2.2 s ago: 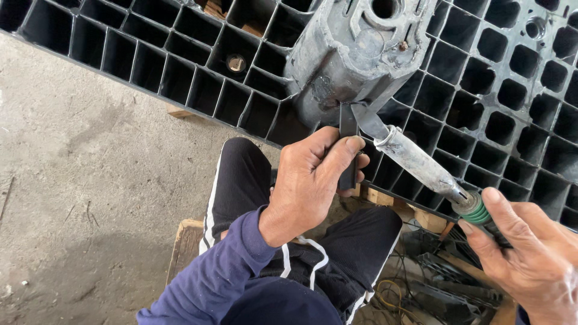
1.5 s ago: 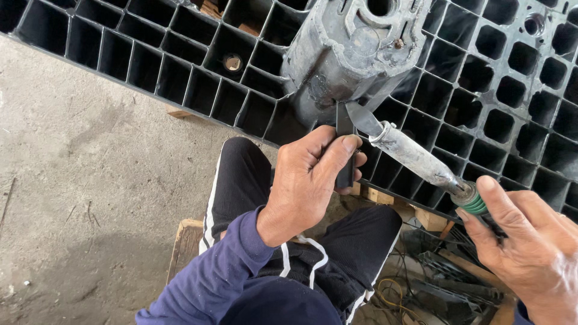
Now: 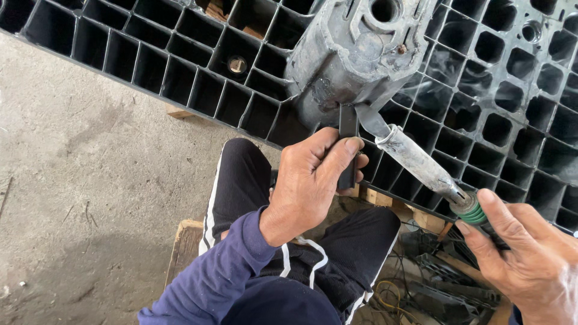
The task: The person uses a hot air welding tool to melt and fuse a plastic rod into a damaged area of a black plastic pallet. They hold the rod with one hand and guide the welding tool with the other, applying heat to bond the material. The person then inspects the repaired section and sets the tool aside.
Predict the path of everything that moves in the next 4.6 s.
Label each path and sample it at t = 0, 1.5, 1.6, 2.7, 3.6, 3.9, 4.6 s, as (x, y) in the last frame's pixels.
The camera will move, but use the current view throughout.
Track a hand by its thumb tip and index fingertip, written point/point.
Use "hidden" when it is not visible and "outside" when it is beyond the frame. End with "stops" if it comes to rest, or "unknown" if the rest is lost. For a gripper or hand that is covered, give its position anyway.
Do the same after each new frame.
welding iron with green collar: (437, 179) (448, 199) (447, 195) (447, 188) (470, 185) (468, 185) (476, 188)
left hand: (351, 143)/(362, 149) (354, 145)/(361, 156) (352, 146)/(362, 156) (358, 148)/(366, 156) stops
right hand: (462, 221)/(482, 182) (473, 246)/(496, 210) (477, 243)/(501, 206) (469, 262)/(480, 220) (518, 249)/(533, 208) (516, 250)/(530, 208) (525, 262)/(532, 219)

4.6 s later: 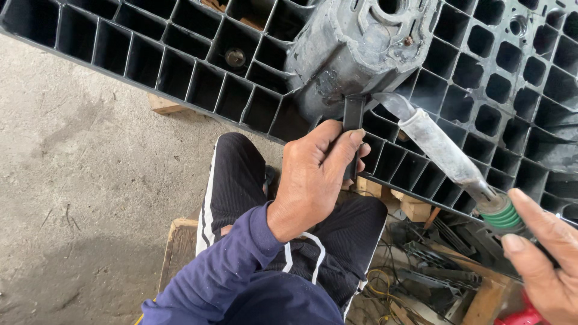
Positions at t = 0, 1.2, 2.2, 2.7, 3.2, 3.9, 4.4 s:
welding iron with green collar: (464, 172) (460, 164) (455, 173) stops
left hand: (358, 135)/(364, 143) (353, 130)/(354, 125) (352, 128)/(352, 125) stops
right hand: (509, 241)/(516, 200) (523, 225)/(516, 184) (499, 237)/(515, 197) (483, 238)/(503, 205) (498, 241)/(516, 202) (502, 238)/(509, 197) (497, 234)/(500, 193)

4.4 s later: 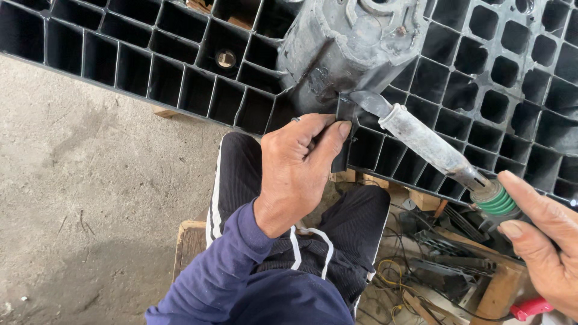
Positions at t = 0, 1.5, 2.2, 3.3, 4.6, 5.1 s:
welding iron with green collar: (456, 166) (450, 169) (435, 173) (432, 181) (431, 172) (427, 180)
right hand: (505, 222)/(506, 180) (495, 233)/(502, 190) (475, 239)/(487, 199) (431, 239)/(461, 205) (452, 219)/(472, 182) (442, 234)/(465, 190)

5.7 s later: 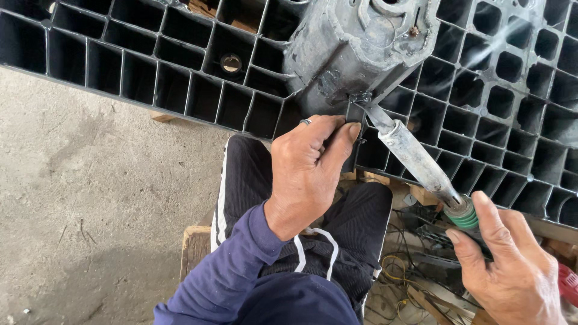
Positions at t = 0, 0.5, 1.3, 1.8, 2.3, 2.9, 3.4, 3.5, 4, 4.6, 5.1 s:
welding iron with green collar: (436, 181) (434, 178) (436, 173) (437, 172) (436, 172) (440, 171) (429, 176) (431, 176) (427, 175) stops
black plastic filler strip: (352, 134) (352, 134) (353, 140) (353, 139) (352, 140) (353, 139) (353, 145) (353, 146) (351, 147) (350, 145) (348, 143)
right hand: (453, 233)/(480, 190) (451, 231)/(479, 188) (459, 220)/(476, 178) (459, 220)/(475, 176) (460, 220)/(476, 176) (465, 217)/(483, 176) (456, 219)/(472, 183) (458, 218)/(473, 181) (453, 218)/(468, 181) stops

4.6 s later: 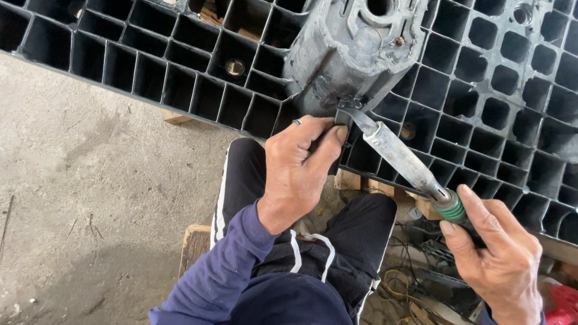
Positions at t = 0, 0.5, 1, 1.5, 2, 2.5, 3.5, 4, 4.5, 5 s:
welding iron with green collar: (422, 178) (420, 177) (420, 177) (421, 177) (422, 177) (417, 200) (474, 172) (517, 215) (393, 226) (374, 219)
black plastic filler strip: (339, 142) (338, 140) (338, 139) (339, 139) (338, 141) (285, 115) (326, 92) (396, 118) outside (502, 80)
left hand: (341, 131)/(341, 124) (342, 128)/(343, 121) (341, 130)/(342, 123) (344, 130)/(344, 124) (337, 136)/(340, 131) (286, 119)/(280, 110) (331, 102)/(311, 113) (395, 122)/(392, 110) outside (533, 73)/(530, 70)
right hand: (447, 220)/(466, 188) (444, 219)/(462, 185) (443, 218)/(462, 185) (444, 220)/(462, 185) (442, 216)/(462, 181) (431, 250)/(442, 214) (425, 204)/(434, 195) (461, 250)/(471, 232) (385, 273)/(372, 245) (370, 260)/(356, 237)

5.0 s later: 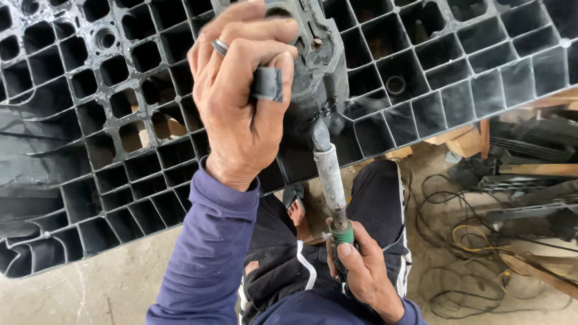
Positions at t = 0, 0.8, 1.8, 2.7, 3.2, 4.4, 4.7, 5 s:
welding iron with green collar: (336, 200) (338, 198) (353, 189) (343, 196) (343, 194) (348, 190) (347, 192) (346, 197)
black plastic filler strip: (265, 86) (260, 96) (262, 96) (251, 143) stops
left hand: (289, 58)/(285, 56) (286, 63)/(285, 62) (290, 60)/(286, 62) (265, 129)/(229, 92) (268, 129)/(228, 93) stops
right hand: (342, 244)/(329, 224) (349, 242)/(333, 225) (365, 237)/(350, 218) (350, 237)/(336, 222) (347, 235)/(339, 215) (352, 228)/(355, 205) (355, 235)/(343, 217) (359, 238)/(343, 221)

